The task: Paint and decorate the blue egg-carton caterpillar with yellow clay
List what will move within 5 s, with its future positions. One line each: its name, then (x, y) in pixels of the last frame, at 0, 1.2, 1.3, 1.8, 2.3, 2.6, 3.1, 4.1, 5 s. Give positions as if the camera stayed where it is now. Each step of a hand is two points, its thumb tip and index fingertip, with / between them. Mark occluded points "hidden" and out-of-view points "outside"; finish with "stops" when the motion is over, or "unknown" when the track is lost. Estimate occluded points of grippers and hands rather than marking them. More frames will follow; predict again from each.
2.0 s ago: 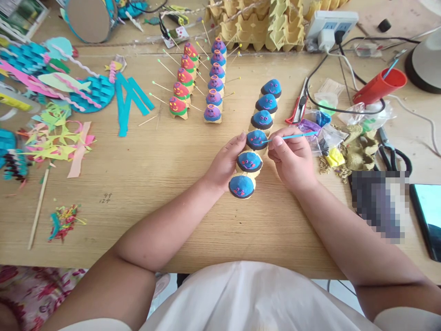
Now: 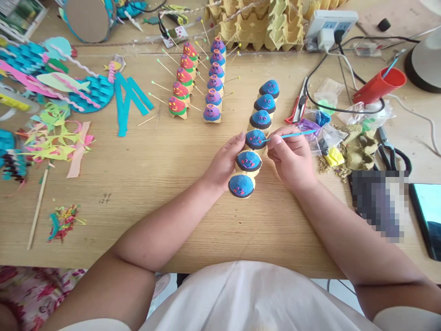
thin blue clay sculpting tool: (289, 136) (291, 137) (291, 137) (297, 134) (295, 142) stops
right hand: (274, 136)/(274, 140) (272, 137)/(274, 143) (273, 137)/(274, 142) (281, 133)/(281, 141) (273, 141)/(274, 146) stops

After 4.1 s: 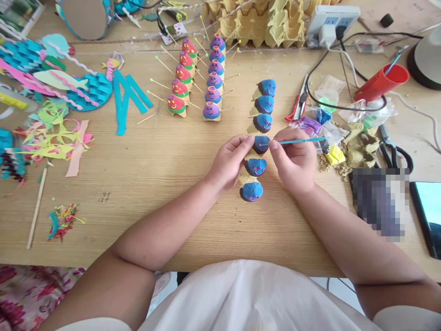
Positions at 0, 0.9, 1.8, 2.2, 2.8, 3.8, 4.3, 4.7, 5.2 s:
thin blue clay sculpting tool: (294, 142) (294, 140) (293, 141) (294, 140) (295, 140) (295, 135) (300, 133) (289, 143) (288, 141)
left hand: (258, 127)/(255, 144) (257, 129)/(256, 145) (259, 129)/(254, 146) (259, 129)/(254, 146) (258, 129)/(255, 145) (251, 123)/(256, 137) (251, 124)/(256, 138) (251, 124)/(257, 137) (252, 138)/(253, 141)
right hand: (269, 141)/(272, 147) (270, 140)/(273, 146) (270, 140)/(272, 147) (270, 138)/(272, 147) (272, 139)/(273, 148) (275, 134)/(278, 141) (288, 126)/(283, 135) (268, 127)/(273, 139) (269, 140)/(276, 134)

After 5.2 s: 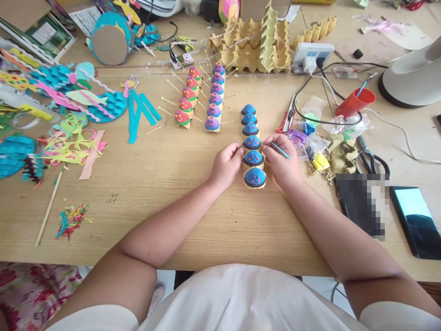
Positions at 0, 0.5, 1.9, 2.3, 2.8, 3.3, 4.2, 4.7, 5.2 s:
thin blue clay sculpting tool: (278, 149) (267, 157) (281, 157) (274, 157) stops
left hand: (246, 147)/(247, 149) (232, 158)/(239, 143) (251, 152)/(248, 151) (250, 152)/(251, 145) (252, 152)/(251, 150) (253, 152)/(253, 150) stops
right hand: (261, 148)/(267, 144) (258, 158)/(258, 155) (265, 140)/(258, 152) (251, 149)/(253, 158) (252, 150)/(254, 160) stops

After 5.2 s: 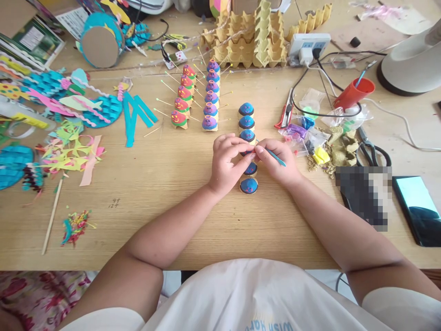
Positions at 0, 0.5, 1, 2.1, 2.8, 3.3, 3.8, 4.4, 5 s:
thin blue clay sculpting tool: (274, 155) (279, 154) (279, 154) (276, 151) (274, 152) (280, 147) (279, 146) (273, 144) (275, 143)
left hand: (254, 151)/(254, 149) (251, 148)/(251, 149) (250, 147)/(250, 148) (253, 149)/(252, 147) (251, 148)/(252, 149) (243, 142)/(247, 140) (243, 138)/(238, 141) (244, 139)/(238, 141) (242, 139)/(243, 143)
right hand: (253, 147)/(255, 159) (261, 139)/(254, 156) (261, 139)/(254, 156) (252, 145)/(256, 151) (248, 149)/(254, 154) (263, 136)/(264, 144) (265, 135)/(265, 141) (257, 135)/(260, 142) (258, 132)/(262, 142)

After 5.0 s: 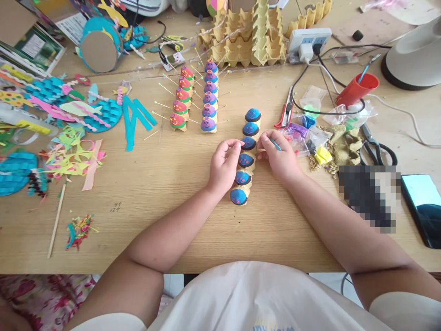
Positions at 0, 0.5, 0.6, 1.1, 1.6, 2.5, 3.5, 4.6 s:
thin blue clay sculpting tool: (275, 143) (282, 142) (282, 142) (283, 143) (284, 144) (284, 143) (285, 144) (267, 153)
left hand: (241, 141)/(241, 144) (241, 140)/(242, 146) (243, 141)/(242, 145) (248, 145)/(245, 146) (251, 148)/(247, 148) (249, 149)/(246, 149) (244, 143)/(235, 141) (247, 148)/(248, 144)
right hand: (257, 133)/(261, 143) (263, 129)/(267, 139) (264, 129)/(267, 140) (263, 130)/(266, 139) (263, 132)/(267, 139) (263, 133)/(267, 139) (264, 133)/(267, 139) (245, 146)/(249, 149)

